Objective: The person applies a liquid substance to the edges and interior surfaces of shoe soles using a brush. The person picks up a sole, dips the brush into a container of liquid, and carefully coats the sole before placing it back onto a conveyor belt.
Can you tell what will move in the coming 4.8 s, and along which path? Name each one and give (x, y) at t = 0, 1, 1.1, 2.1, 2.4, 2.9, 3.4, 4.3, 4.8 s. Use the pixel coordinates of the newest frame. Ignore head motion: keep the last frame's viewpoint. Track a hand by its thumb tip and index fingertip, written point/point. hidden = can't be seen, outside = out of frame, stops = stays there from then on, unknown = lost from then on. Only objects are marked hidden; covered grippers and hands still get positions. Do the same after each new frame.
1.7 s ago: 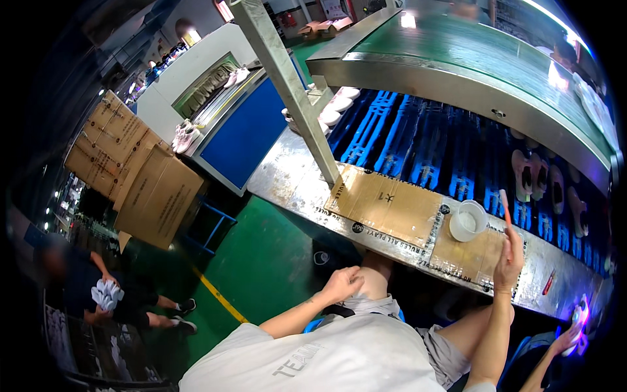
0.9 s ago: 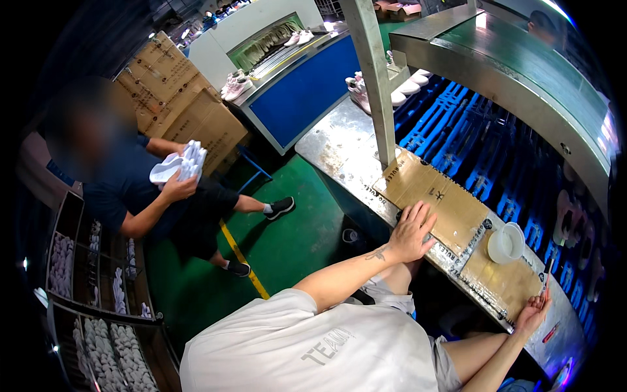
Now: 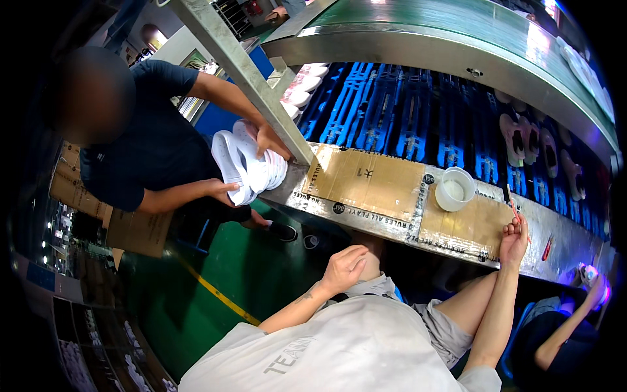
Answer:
orange-handled brush: (516, 213) (488, 225) (473, 221) (311, 164) (318, 171) (337, 186) (398, 212) (388, 206) (420, 232)
stack of white and pink soles: (249, 163) (249, 163) (249, 163) (255, 149) (254, 168) (273, 196) (336, 189) (328, 166) (329, 164)
white and pink shoe sole: hidden hidden hidden (273, 147) (276, 162) (293, 187) (361, 188) (339, 172) (341, 171)
white and pink shoe sole: hidden hidden hidden (243, 154) (242, 175) (258, 207) (318, 199) (302, 155) (300, 157)
left hand: (364, 260)/(366, 250) (230, 186)/(229, 185) (224, 180)/(222, 179) (250, 159)/(255, 158) (248, 180)/(250, 176) (273, 217)/(269, 208) (323, 212)/(313, 191) (323, 199)/(312, 185) (337, 207)/(323, 187)
right hand: (525, 221)/(520, 212) (495, 230)/(486, 223) (485, 231)/(476, 225) (273, 169)/(299, 160) (288, 184)/(299, 173) (311, 207)/(319, 192) (364, 223)/(378, 206) (347, 207)/(373, 188) (390, 265)/(401, 225)

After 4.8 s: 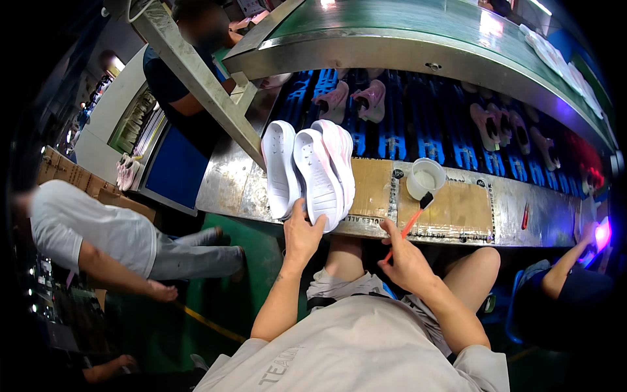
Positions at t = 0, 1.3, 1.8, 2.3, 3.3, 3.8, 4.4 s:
orange-handled brush: (408, 227) (451, 174) (433, 194) (420, 224) (423, 264) (450, 213) (461, 228)
stack of white and pink soles: (308, 173) (329, 170) stops
white and pink shoe sole: (318, 179) (313, 180) (354, 179) (338, 167) (357, 216) (367, 217) outside
left hand: (320, 216)/(302, 198) (304, 218)/(314, 187) (355, 233)/(364, 184) (355, 225)/(350, 171) (377, 221)/(373, 181) (371, 220)/(365, 190) outside/(379, 1)
right hand: (383, 264)/(388, 224) (452, 170)/(444, 175) (440, 200)/(431, 190) (425, 232)/(417, 224) (428, 265)/(415, 260) (467, 206)/(445, 208) (474, 232)/(462, 226)

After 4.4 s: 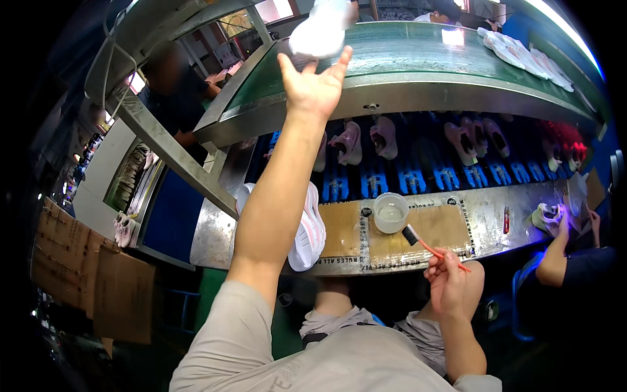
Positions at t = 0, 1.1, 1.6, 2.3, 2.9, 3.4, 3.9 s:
orange-handled brush: (436, 252) (405, 202) (420, 204) (387, 229) (374, 274) (366, 266) (432, 236)
white and pink shoe sole: (321, 27) (316, 42) stops
white and pink shoe sole: (243, 198) (248, 227) (320, 281) (315, 280) (291, 228) (309, 227) (340, 268)
left hand: (279, 55)/(320, 50) (259, 224)/(241, 216) (299, 275)/(337, 259) (300, 264)/(341, 271) (280, 243)/(284, 206) (312, 265)/(293, 208) (315, 259)/(354, 258)
right hand: (450, 253)/(437, 250) (408, 200)/(409, 202) (421, 202)/(418, 203) (390, 225)/(382, 228) (378, 279)/(371, 276) (370, 261)/(357, 264) (444, 240)/(431, 235)

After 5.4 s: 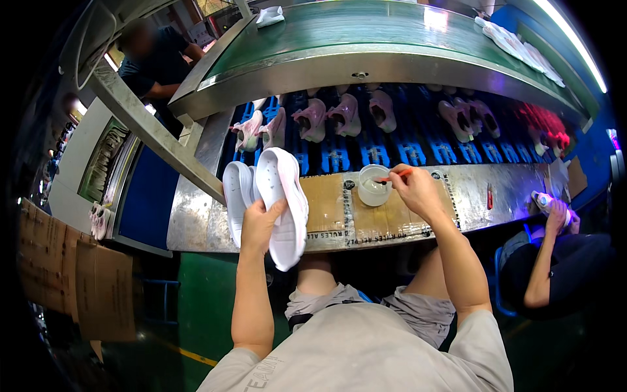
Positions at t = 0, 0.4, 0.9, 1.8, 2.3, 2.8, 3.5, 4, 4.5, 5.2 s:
orange-handled brush: (394, 176) (403, 178) (367, 215) (374, 240) (373, 263) (409, 207) (409, 238) (385, 180) (395, 174) (363, 206)
white and pink shoe sole: (282, 208) (305, 235) (314, 222) (304, 242) (307, 217) (310, 206) (308, 14) (308, 14) (308, 14) hidden
white and pink shoe sole: (237, 201) (237, 201) (237, 201) (237, 201) (237, 201) (237, 201) (237, 201) (231, 204) (249, 217) (305, 264)
left hand: (286, 202)/(279, 199) (276, 231)/(316, 211) (303, 238)/(318, 206) (305, 194)/(323, 186) (317, 208)/(307, 185) (325, 229)/(317, 204) (257, 87)/(260, 81) (243, 205)/(223, 206) (244, 212)/(252, 199) (282, 243)/(329, 253)
right hand: (392, 175)/(393, 177) (404, 177)/(401, 177) (373, 220)/(364, 214) (381, 238)/(368, 239) (372, 261)/(359, 259) (428, 208)/(411, 203) (420, 237)/(409, 235) (390, 179)/(387, 179) (396, 172)/(391, 171) (366, 205)/(359, 207)

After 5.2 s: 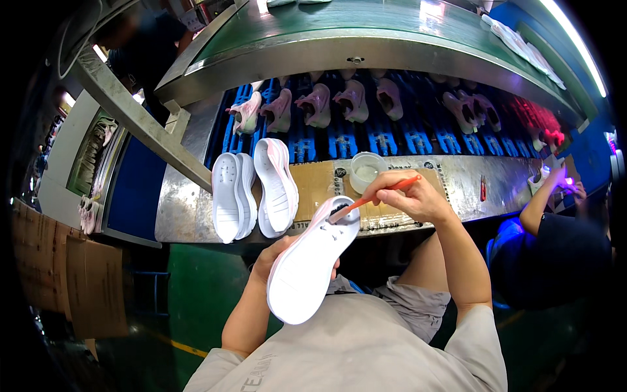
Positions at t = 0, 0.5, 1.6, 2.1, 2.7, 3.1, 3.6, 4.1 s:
orange-handled brush: (374, 197) (367, 211) (353, 220) (409, 217) (386, 173) (380, 165) (386, 167) (336, 192)
white and pink shoe sole: (312, 260) (307, 229) (286, 192) outside (247, 14) stops
white and pink shoe sole: (275, 185) (275, 185) (275, 185) (275, 185) (267, 180) (270, 189) (265, 198) (283, 202)
left hand: (287, 237)/(336, 246) (282, 223)/(308, 194) (298, 228)/(267, 176) (213, 10)/(226, 13) (287, 188)/(261, 190) (272, 191)/(258, 189) (241, 211)/(276, 193) (278, 239)/(304, 198)
right hand: (378, 197)/(369, 198) (374, 212)/(365, 210) (368, 210)/(347, 217) (424, 218)/(410, 213) (395, 179)/(388, 178) (380, 163)/(379, 165) (387, 164)/(382, 164) (342, 197)/(332, 189)

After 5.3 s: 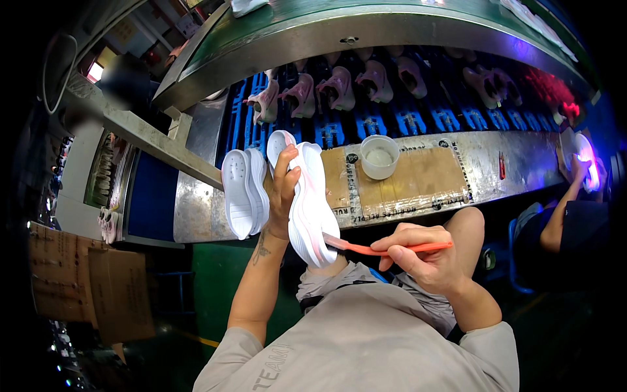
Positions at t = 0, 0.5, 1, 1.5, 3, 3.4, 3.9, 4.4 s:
orange-handled brush: (387, 251) (397, 208) (451, 186) (433, 199) (389, 171) (384, 167) (376, 220) (368, 216)
white and pink shoe sole: (312, 206) (319, 202) (324, 11) (255, 3) stops
white and pink shoe sole: (238, 194) (238, 194) (238, 194) (238, 194) (302, 234) (308, 234) (288, 183) (281, 171)
left hand: (324, 185)/(300, 166) (321, 192)/(297, 171) (284, 5)/(350, 1) (256, 106)/(249, 102) (270, 216)/(328, 215) (281, 218)/(337, 223) (267, 204)/(287, 164) (306, 220)/(267, 158)
right hand: (389, 252)/(377, 248) (410, 191)/(382, 207) (468, 190)/(452, 182) (445, 199)/(432, 195) (395, 167)/(385, 169) (389, 162)/(380, 167) (381, 218)/(373, 216) (370, 211)/(357, 218)

